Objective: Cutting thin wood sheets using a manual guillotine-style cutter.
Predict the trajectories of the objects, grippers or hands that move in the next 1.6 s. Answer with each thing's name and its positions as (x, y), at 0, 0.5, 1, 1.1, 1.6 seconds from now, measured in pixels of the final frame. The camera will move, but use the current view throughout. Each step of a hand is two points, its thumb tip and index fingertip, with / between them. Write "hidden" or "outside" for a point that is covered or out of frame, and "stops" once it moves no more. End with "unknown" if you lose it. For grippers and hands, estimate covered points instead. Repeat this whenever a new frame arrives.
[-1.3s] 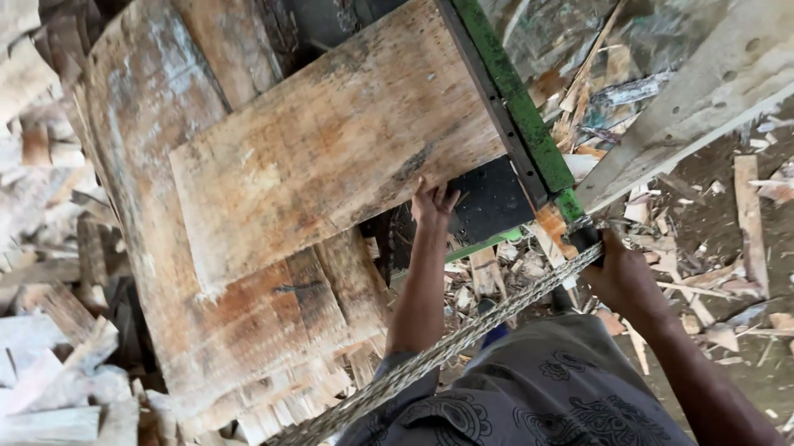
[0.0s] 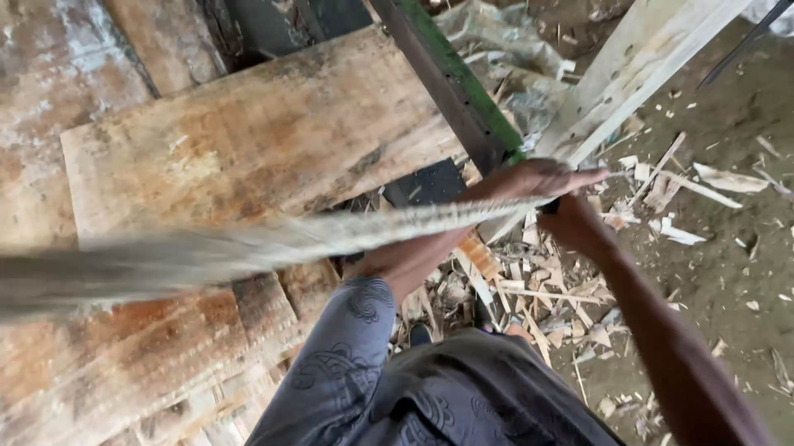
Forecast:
green cutter blade arm with black handle: (457, 89) (413, 136) (433, 115) (426, 115) (407, 121)
left hand: (604, 162)/(605, 160) (542, 240)/(512, 256) (571, 220)/(527, 233) (567, 223)/(526, 235) (346, 210)/(345, 219)
right hand: (553, 207)/(553, 198) (500, 258)/(498, 248) (525, 260)/(528, 244) (519, 262)/(522, 248) (491, 259)/(490, 238)

